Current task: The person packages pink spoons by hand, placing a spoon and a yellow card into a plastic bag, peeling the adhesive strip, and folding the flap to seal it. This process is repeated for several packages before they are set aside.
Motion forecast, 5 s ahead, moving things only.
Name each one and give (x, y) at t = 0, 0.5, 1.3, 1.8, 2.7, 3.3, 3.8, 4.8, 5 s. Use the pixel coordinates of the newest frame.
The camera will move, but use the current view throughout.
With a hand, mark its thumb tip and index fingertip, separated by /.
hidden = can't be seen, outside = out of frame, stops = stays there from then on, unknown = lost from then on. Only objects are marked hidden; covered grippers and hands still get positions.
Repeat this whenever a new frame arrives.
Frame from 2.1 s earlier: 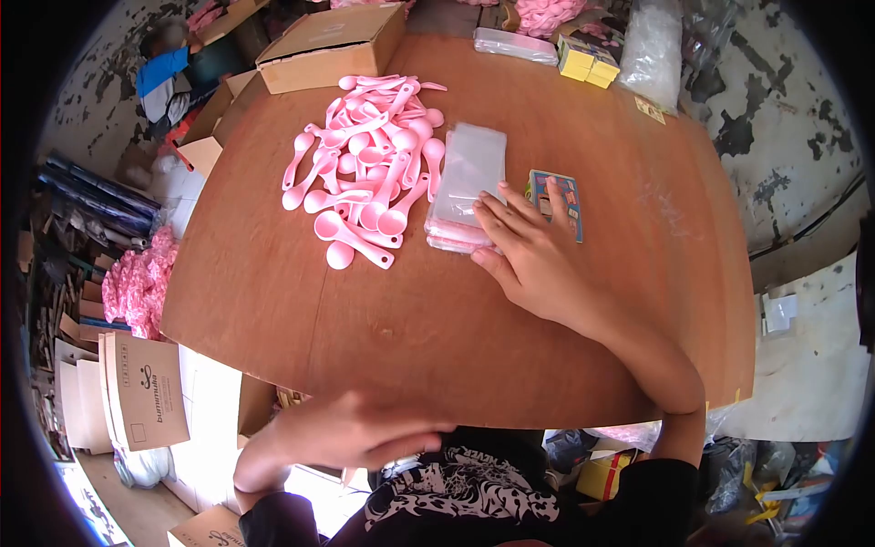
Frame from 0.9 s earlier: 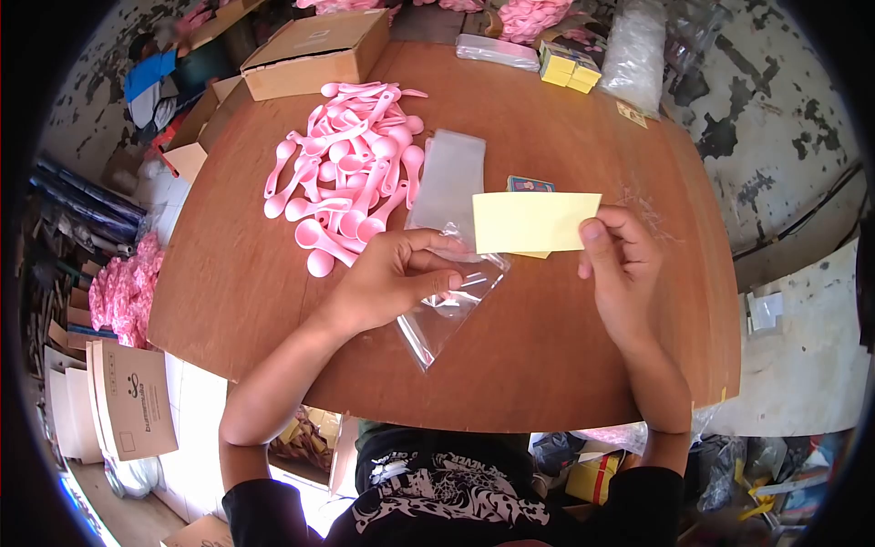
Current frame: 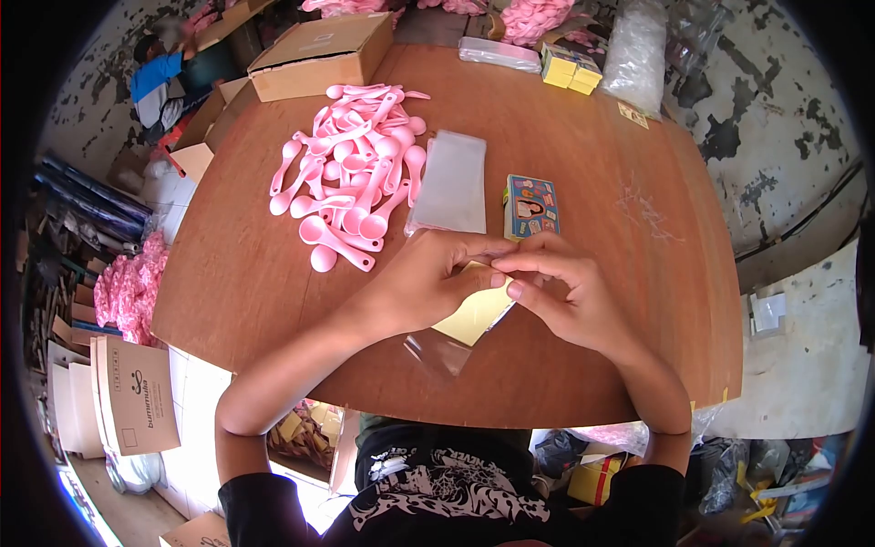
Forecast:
clear plastic bag: (458, 321) (467, 322) (463, 316) (454, 357) (444, 321) (444, 324) (433, 311) (477, 326) (470, 352)
yellow card with printed front: (474, 306) (471, 319) (441, 346) (421, 383) (430, 345) (433, 346) (416, 343) (460, 361) (451, 382)
pink plastic spoon: (387, 209) (387, 209) (387, 209) (380, 213) (488, 258) (454, 258) (442, 285) (478, 329) (477, 344)
left hand: (508, 274)/(521, 251) (497, 275)/(509, 261) (487, 320)/(497, 272) (458, 380)/(475, 347) (463, 329)/(471, 271) (444, 265)/(469, 266) (425, 251)/(453, 257) (486, 291)/(499, 270) (482, 308)/(495, 283)
right hand: (512, 281)/(500, 261) (486, 323)/(480, 312) (484, 301)/(470, 288) (400, 206)/(386, 200) (502, 246)/(486, 231) (457, 238)/(460, 203) (452, 229)/(454, 212) (511, 263)/(508, 251) (507, 283)/(513, 276)

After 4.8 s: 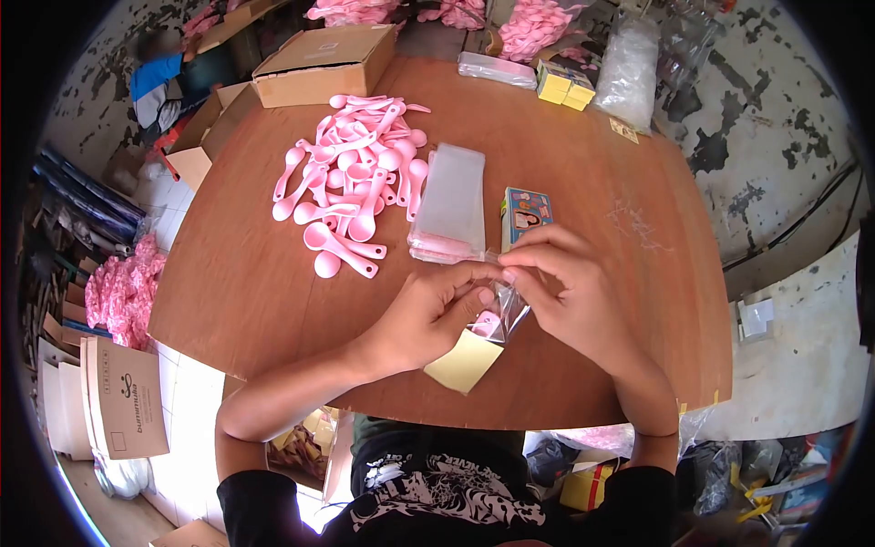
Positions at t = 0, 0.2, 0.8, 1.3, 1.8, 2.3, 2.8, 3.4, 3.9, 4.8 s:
clear plastic bag: (479, 328) (473, 352) (462, 362) (465, 360) (478, 303) (474, 296) (478, 305) (481, 310) (484, 306) hidden
yellow card with printed front: (465, 360) (456, 380) (446, 385) (447, 382) (469, 337) (469, 332) (476, 321) (478, 320) (482, 319) hidden
pink plastic spoon: (481, 330) (482, 343) (475, 348) (478, 346) (479, 304) (476, 295) (482, 283) (485, 282) (489, 278) hidden
left hand: (489, 294)/(500, 275) (485, 310)/(497, 287) (478, 322)/(496, 304) (474, 325)/(493, 311) (466, 274)/(476, 241) (458, 260)/(472, 239) (464, 261)/(474, 254) (449, 267)/(462, 265) (465, 290)/(462, 265) (331, 439)/(326, 409)
right hand: (513, 267)/(511, 256) (509, 286)/(514, 280) (511, 300)/(516, 296) (514, 292)/(522, 288) (648, 195)/(642, 195) (515, 276)/(508, 265) (509, 269)/(503, 261) (515, 278)/(504, 274) (506, 288)/(505, 273) (461, 270)/(462, 231)

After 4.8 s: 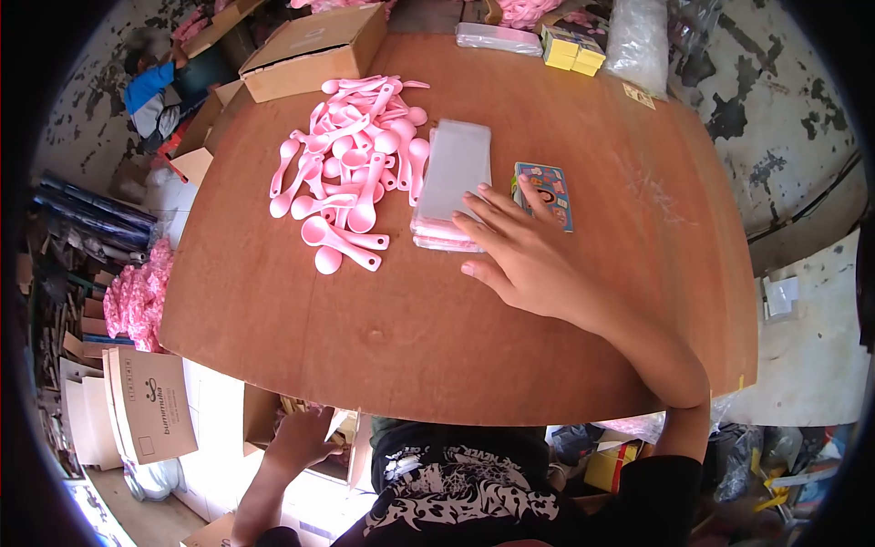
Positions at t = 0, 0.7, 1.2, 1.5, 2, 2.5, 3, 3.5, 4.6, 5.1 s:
clear plastic bag: (455, 181) (455, 181) (451, 188) (458, 269) (441, 255) (466, 269) (472, 273) (471, 285) (451, 297) (445, 337)
yellow card with printed front: (545, 196) (545, 196) (545, 196) (545, 196) (538, 197) (524, 208) (507, 263) (474, 293) (436, 309) (412, 369)
left hand: (347, 437)/(341, 406) (422, 245)/(433, 220) (430, 246)/(431, 221) (449, 274)/(453, 255) (432, 233)/(430, 194) (476, 258)/(470, 196) (498, 279)/(498, 194) (497, 239)/(502, 200) (495, 249)/(503, 250) (463, 347)/(479, 300)
right hand: (469, 260)/(467, 216) (462, 258)/(466, 211) (489, 227)/(483, 188) (516, 253)/(502, 215) (558, 224)/(554, 210) (588, 191)/(584, 187) (546, 229)/(543, 219) (523, 271)/(510, 256) (500, 288)/(484, 281) (503, 221)/(485, 193)

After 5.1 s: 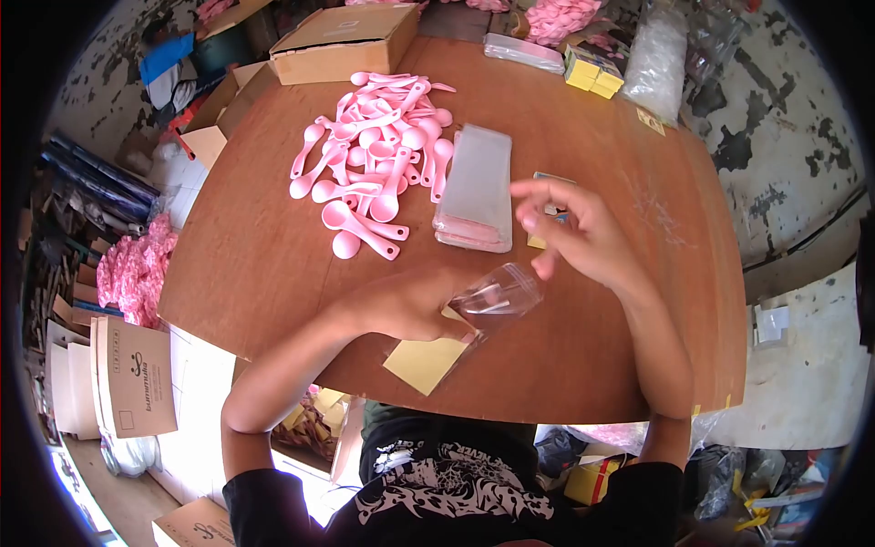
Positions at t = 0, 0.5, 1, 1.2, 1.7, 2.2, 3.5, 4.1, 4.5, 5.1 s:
clear plastic bag: (462, 325) (462, 337) (456, 301) (460, 307) (465, 315) (464, 306) (486, 283) (546, 198) (522, 302) (506, 293)
yellow card with printed front: (429, 353) (425, 362) (444, 325) (448, 328) (449, 334) (449, 330) (476, 315) (500, 326) (514, 334) (501, 328)
pink plastic spoon: (392, 182) (397, 190) (551, 211) (546, 232) (502, 255) (484, 277) (500, 263) (548, 198) (524, 295) (511, 285)
left hand: (478, 337)/(495, 294) (466, 359)/(492, 322) (479, 297)/(484, 251) (484, 301)/(490, 256) (484, 252)/(487, 266) (479, 248)/(491, 241) (469, 245)/(480, 189) (482, 264)/(443, 162) (517, 332)/(526, 258) (491, 261)/(498, 257)
right hand: (526, 222)/(511, 195) (410, 175)/(392, 171) (583, 202)/(570, 176) (570, 206)/(557, 184) (510, 225)/(524, 206) (497, 242)/(507, 233) (672, 186)/(667, 178) (593, 167)/(583, 161) (549, 219)/(539, 230) (533, 267)/(525, 261)

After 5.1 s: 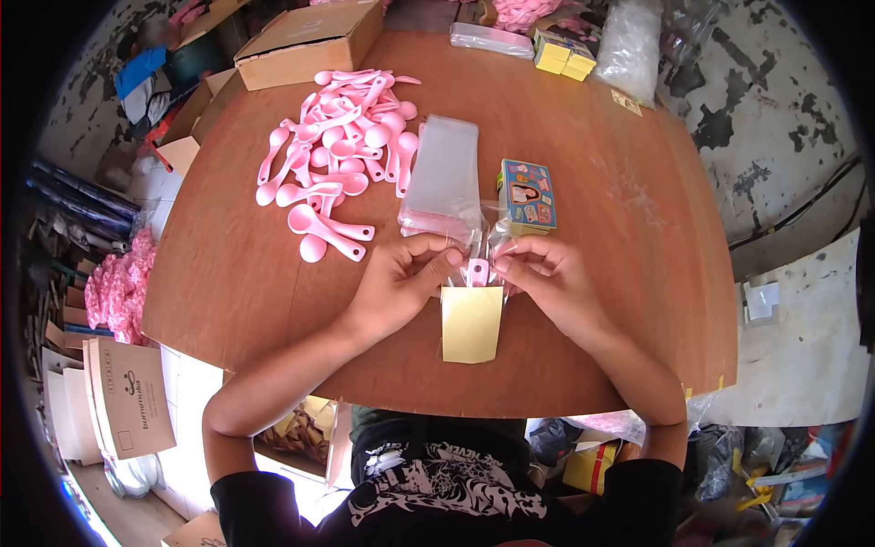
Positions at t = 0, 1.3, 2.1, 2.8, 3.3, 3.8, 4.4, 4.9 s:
clear plastic bag: (474, 287) (462, 329) hidden hidden hidden hidden hidden hidden
yellow card with printed front: (472, 324) (460, 347) hidden hidden hidden hidden hidden hidden
pink plastic spoon: (477, 279) (464, 292) hidden hidden hidden hidden hidden hidden
clear plastic bag: hidden hidden (440, 175) (445, 179) (458, 249) (450, 224) (448, 246) (455, 263)
yellow card with printed front: (529, 194) (529, 194) (529, 194) (529, 194) (529, 194) (533, 195) (514, 212) (500, 245)
left hand: (456, 255)/(465, 250) (460, 319)/(466, 263) (416, 446)/(431, 414) (416, 226)/(428, 208) (448, 261)/(455, 230) (447, 196)/(440, 176) (467, 251)/(463, 194) (466, 262)/(474, 195)
right hand: (501, 259)/(494, 252) (497, 294)/(498, 258) (448, 237)/(450, 208) (459, 190)/(453, 189) (497, 233)/(496, 234) (544, 221)/(542, 211) (574, 181)/(567, 182) (535, 206)/(533, 200)

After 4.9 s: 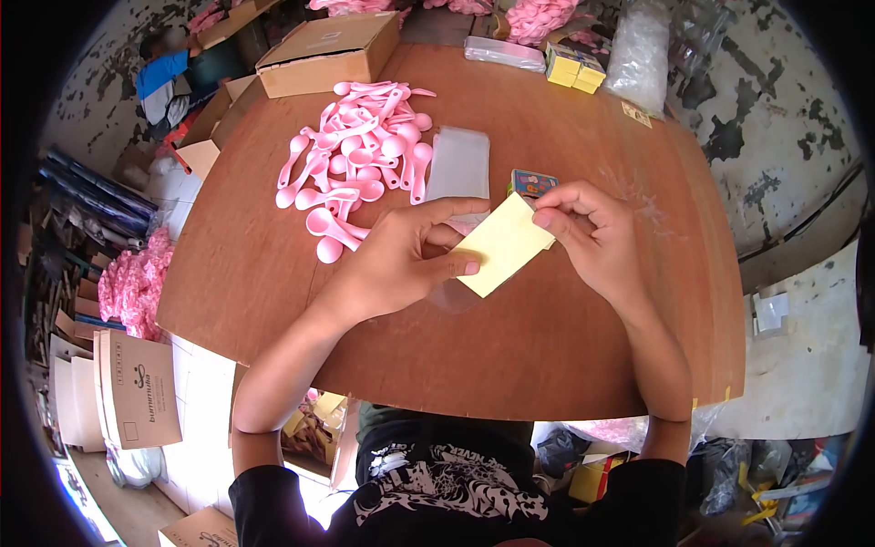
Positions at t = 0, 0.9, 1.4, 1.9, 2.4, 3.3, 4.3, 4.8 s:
clear plastic bag: (462, 264) (451, 294) (437, 359) (446, 319) (446, 287) (448, 312) (589, 130) (448, 317)
yellow card with printed front: (500, 245) (435, 315) (405, 367) (408, 338) (426, 305) (439, 328) (426, 339) (418, 345)
pink plastic spoon: (327, 196) (327, 196) (325, 196) (357, 157) (517, 193) (481, 246) (573, 139) (447, 296)
left hand: (473, 264)/(481, 202) (493, 272)/(499, 229) (450, 377)/(471, 349) (453, 344)/(466, 313) (466, 297)/(468, 265) (478, 277)/(484, 266) (400, 201)/(398, 161) (466, 261)/(484, 244)
right hand: (538, 212)/(537, 206) (493, 284)/(477, 272) (373, 203)/(366, 188) (391, 160)/(389, 154) (563, 157)/(544, 161) (491, 211)/(487, 199) (624, 102)/(620, 65) (487, 237)/(492, 218)

